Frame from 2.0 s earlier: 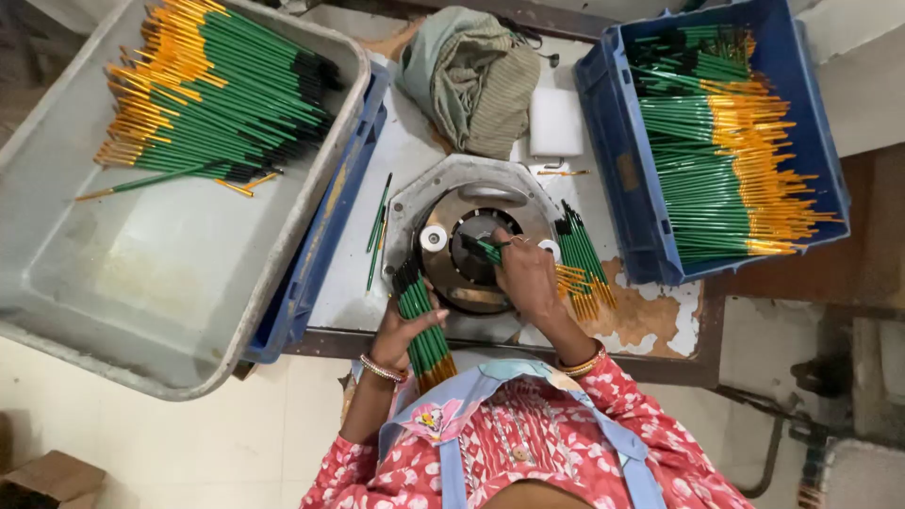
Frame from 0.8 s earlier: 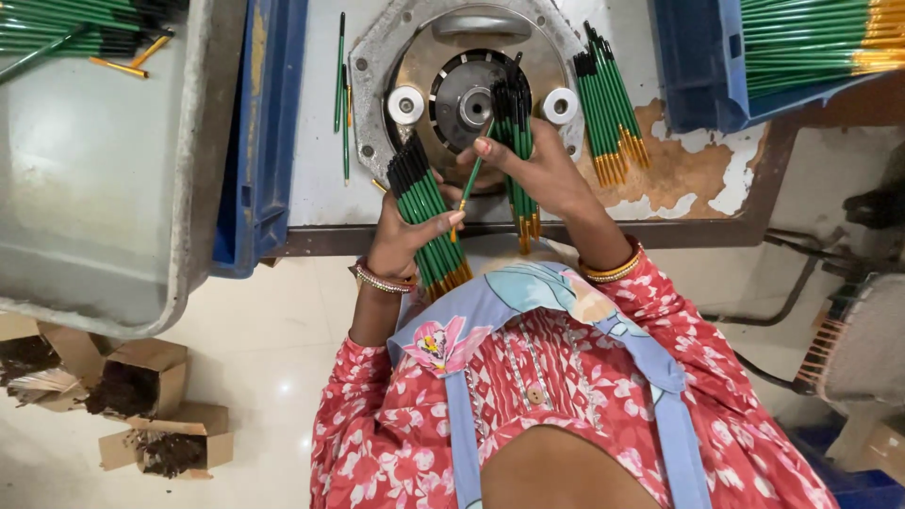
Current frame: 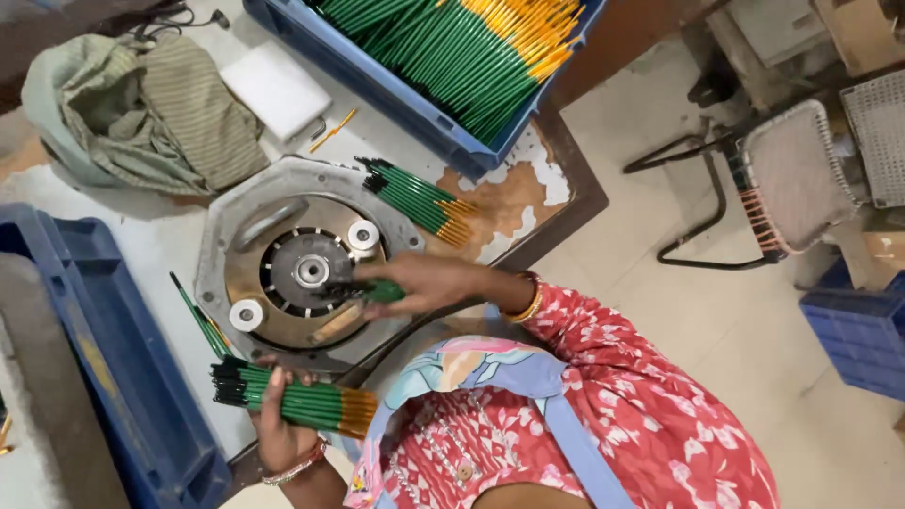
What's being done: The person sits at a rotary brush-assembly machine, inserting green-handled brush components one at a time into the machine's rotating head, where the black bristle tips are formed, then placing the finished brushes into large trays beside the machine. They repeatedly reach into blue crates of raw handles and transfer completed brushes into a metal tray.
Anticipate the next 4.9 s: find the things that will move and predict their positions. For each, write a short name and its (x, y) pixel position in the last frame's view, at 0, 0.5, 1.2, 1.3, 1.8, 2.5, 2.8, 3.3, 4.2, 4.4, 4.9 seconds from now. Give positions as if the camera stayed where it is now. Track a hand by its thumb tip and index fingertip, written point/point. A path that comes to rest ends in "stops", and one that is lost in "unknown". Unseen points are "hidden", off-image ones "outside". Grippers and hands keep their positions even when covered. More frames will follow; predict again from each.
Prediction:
large bundle of green paintbrushes: (294, 399) (310, 395) (296, 400) (301, 397) (308, 393) (298, 397) (308, 392) (305, 397) (309, 392) stops
small bunch of green paintbrushes: (389, 291) (479, 105) hidden hidden hidden hidden hidden hidden hidden hidden hidden
small bunch of green paintbrushes: hidden hidden hidden hidden hidden (321, 273) (308, 272) (311, 347) (323, 280) (319, 284) (329, 350)
left hand: (280, 376)/(271, 357) (297, 371)/(283, 358) (284, 375)/(269, 364) (291, 370)/(276, 360) (317, 371)/(300, 354) (292, 377)/(289, 366) (311, 374)/(306, 365) (332, 384)/(316, 370) (319, 376)/(307, 364) (323, 376)/(307, 361) (333, 385)/(312, 364)
right hand: (370, 319)/(348, 287) (446, 122)/(435, 98) outside (341, 4)/outside (333, 129)/(314, 112) (321, 269)/(329, 258) (307, 279)/(303, 271) (300, 339)/(297, 312) (327, 281)/(302, 273) (328, 279)/(304, 275) (335, 365)/(326, 347)

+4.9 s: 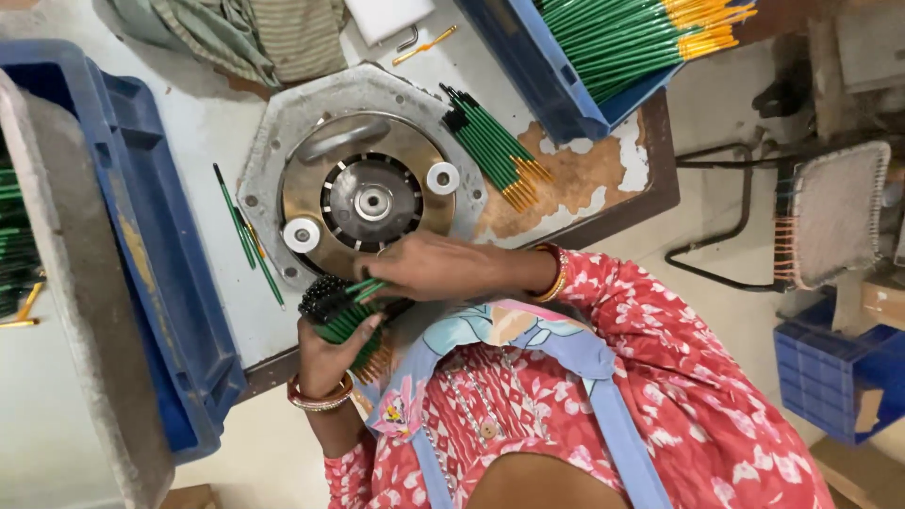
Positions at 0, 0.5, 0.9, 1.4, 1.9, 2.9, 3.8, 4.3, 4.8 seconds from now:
small bunch of green paintbrushes: (379, 286) (389, 215) (382, 246) (403, 213) (396, 212) (394, 201) (400, 208) (400, 205) (375, 263)
left hand: (368, 319)/(351, 291) (339, 309)/(328, 294) (358, 305)/(344, 290) (335, 296)/(328, 283) (357, 310)/(347, 295) (346, 300)/(344, 289) (345, 291)/(343, 283) (354, 307)/(347, 287) (372, 312)/(358, 282)
right hand: (381, 303)/(377, 283) (394, 213)/(378, 195) (368, 244)/(360, 215) (400, 209)/(390, 198) (398, 215)/(375, 197) (392, 206)/(379, 182) (409, 207)/(385, 188) (396, 205)/(376, 184) (374, 258)/(354, 224)

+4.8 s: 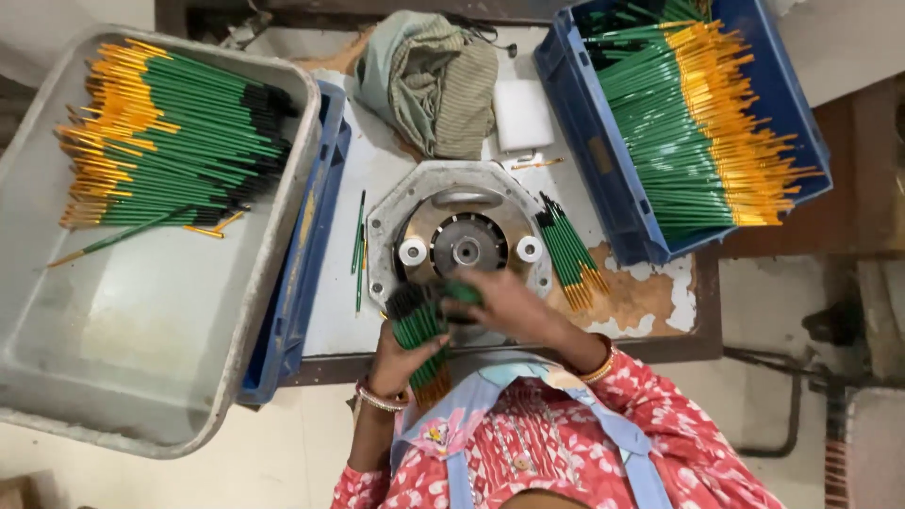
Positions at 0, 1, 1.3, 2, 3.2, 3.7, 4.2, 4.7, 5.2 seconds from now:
small bunch of green paintbrushes: (470, 296) (493, 263) (492, 294) (495, 270) (494, 270) (501, 262) (503, 266) (486, 285) (525, 274)
left hand: (443, 344)/(439, 316) (430, 335)/(426, 319) (442, 337)/(437, 317) (419, 332)/(419, 321) (422, 333)/(422, 322) (442, 338)/(436, 317) (426, 322)/(427, 315) (428, 333)/(424, 320) (425, 321)/(424, 310)
right hand: (470, 292)/(466, 260) (491, 269)/(479, 247) (488, 304)/(474, 283) (491, 268)/(479, 242) (487, 270)/(479, 245) (489, 267)/(492, 242) (503, 264)/(491, 244) (488, 285)/(475, 257) (497, 269)/(509, 259)

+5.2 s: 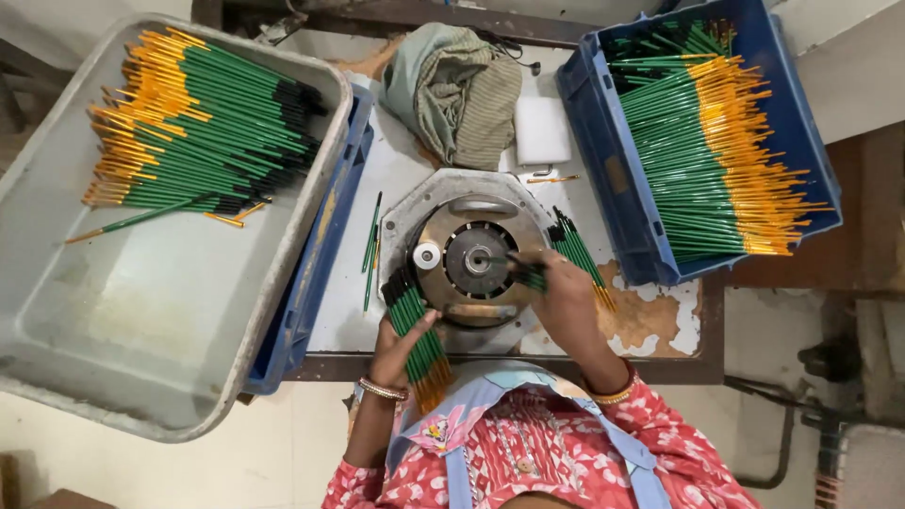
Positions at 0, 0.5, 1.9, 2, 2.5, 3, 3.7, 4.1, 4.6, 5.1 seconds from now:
small bunch of green paintbrushes: (537, 279) (505, 269) (508, 271) (508, 266) (493, 297) (528, 266) (505, 271) (479, 316) (530, 269) (511, 270)
left hand: (432, 320)/(431, 309) (437, 331)/(435, 318) (434, 330)/(432, 317) (436, 326)/(434, 315) (451, 331)/(446, 315) (437, 317)/(434, 309) (438, 328)/(437, 317) (454, 338)/(447, 320) (439, 320)/(437, 311) (440, 323)/(436, 318)
right hand: (510, 272)/(522, 263) (495, 271)/(486, 254) (496, 272)/(490, 240) (497, 275)/(490, 249) (496, 288)/(489, 252) (508, 264)/(510, 244) (495, 272)/(489, 246) (458, 321)/(463, 301) (509, 259)/(519, 248) (498, 272)/(493, 249)

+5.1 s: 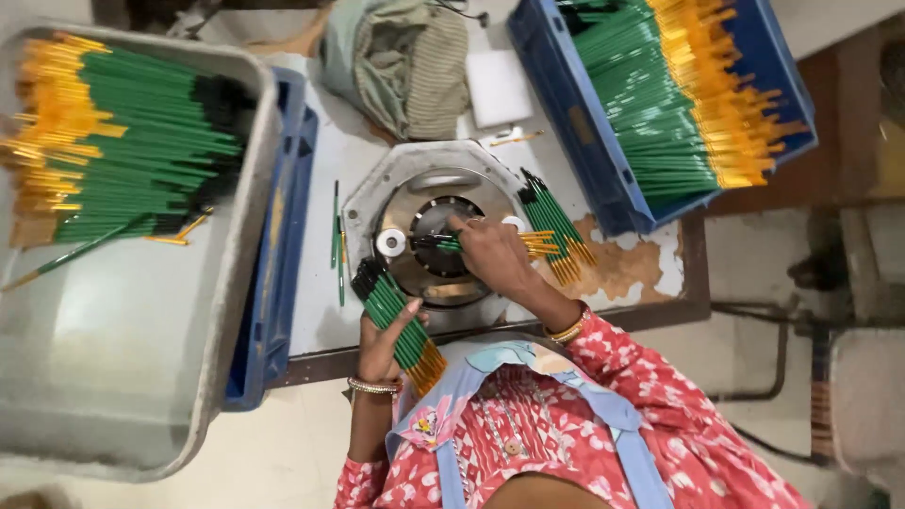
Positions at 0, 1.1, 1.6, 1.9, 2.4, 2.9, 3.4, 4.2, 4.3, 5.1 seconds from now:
large bundle of green paintbrushes: (399, 325) (341, 342) (34, 267) (54, 255) (98, 201) (83, 278) outside outside outside (416, 372)
small bunch of green paintbrushes: (481, 243) (633, 102) hidden hidden hidden hidden hidden hidden hidden hidden
left hand: (416, 309)/(412, 304) (374, 328)/(353, 301) (42, 246)/(19, 211) (79, 224)/(73, 208) (154, 187)/(155, 167) (150, 253)/(138, 224) (26, 268)/outside outside outside (417, 356)/(400, 309)
right hand: (468, 247)/(459, 225) (604, 117)/(602, 96) (675, 149)/(678, 150) (671, 152)/(678, 156) (663, 151)/(670, 155) (665, 155)/(669, 160) (662, 159)/(669, 160) (657, 154)/(662, 159) (655, 157)/(665, 154) (369, 344)/(370, 326)

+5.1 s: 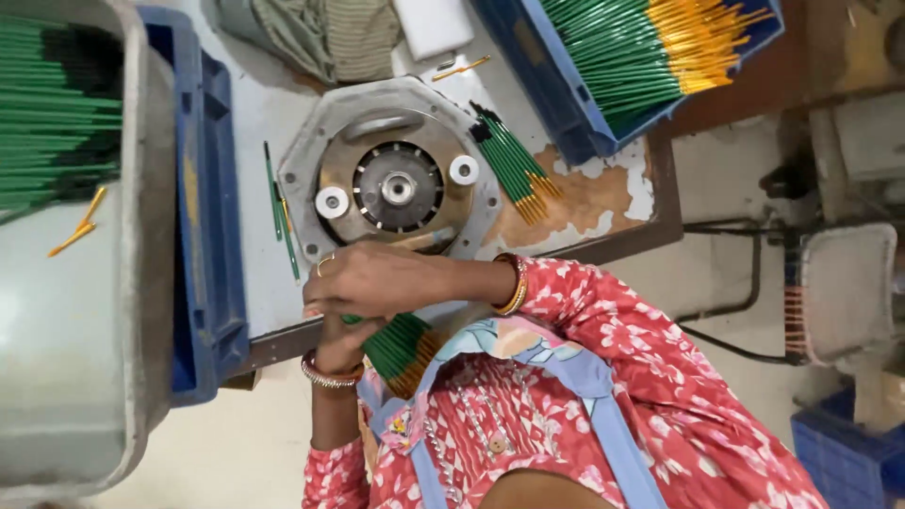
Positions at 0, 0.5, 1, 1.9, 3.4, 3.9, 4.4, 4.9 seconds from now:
large bundle of green paintbrushes: (385, 336) (346, 322) (351, 326) (351, 313) (355, 311) (362, 312) stops
small bunch of green paintbrushes: hidden (401, 215) (400, 190) (455, 202) (402, 182) (432, 161) (469, 212) (421, 189)
left hand: (383, 321)/(358, 276) (363, 301)/(336, 281) (359, 304)/(345, 285) (349, 276)/(330, 251) (357, 284)/(347, 267) (373, 286)/(354, 255) (372, 268)/(328, 236) (367, 284)/(354, 261)
right hand: (318, 318)/(317, 300) (404, 205)/(405, 204) (399, 192)/(401, 187) (467, 190)/(461, 193) (409, 195)/(402, 177) (409, 176)/(407, 173) (430, 236)/(420, 219) (416, 202)/(397, 185)

